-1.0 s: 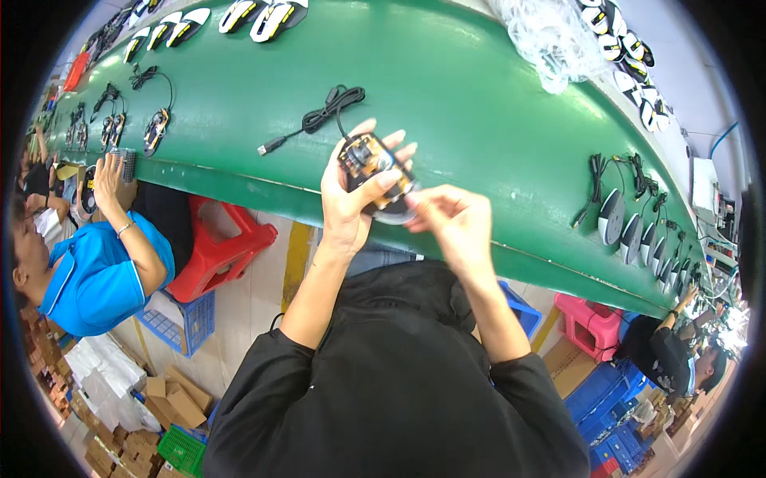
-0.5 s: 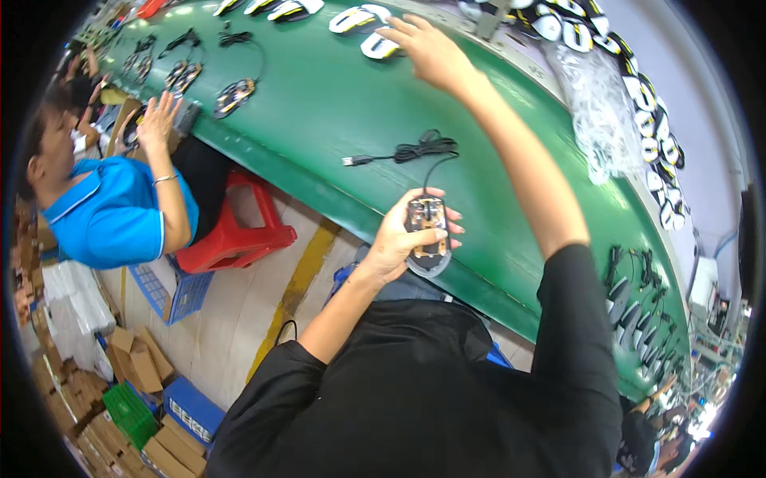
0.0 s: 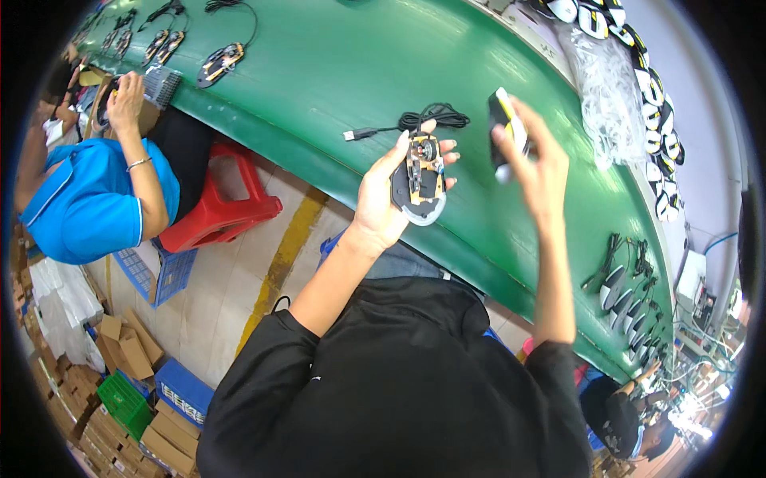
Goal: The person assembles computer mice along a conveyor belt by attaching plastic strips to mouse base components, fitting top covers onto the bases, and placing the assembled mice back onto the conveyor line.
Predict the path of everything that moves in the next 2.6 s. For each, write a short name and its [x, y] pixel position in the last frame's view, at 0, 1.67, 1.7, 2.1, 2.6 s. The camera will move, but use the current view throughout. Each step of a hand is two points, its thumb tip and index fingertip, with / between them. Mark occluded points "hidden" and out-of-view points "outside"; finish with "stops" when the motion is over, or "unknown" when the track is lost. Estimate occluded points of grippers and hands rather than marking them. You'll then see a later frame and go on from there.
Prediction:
wired mouse base with circuit board: [419, 176] [419, 228] [416, 228] [589, 221] [673, 322]
black and white mouse top cover: [507, 133] [462, 230] [459, 230] [586, 244] hidden
left hand: [400, 138]/[434, 126] [443, 216]/[457, 202] [446, 214]/[459, 201] [479, 207]/[487, 207] [476, 213]/[482, 216]
right hand: [491, 132]/[507, 104] [465, 270]/[472, 229] [463, 271]/[472, 229] [570, 243]/[599, 232] outside/[654, 477]

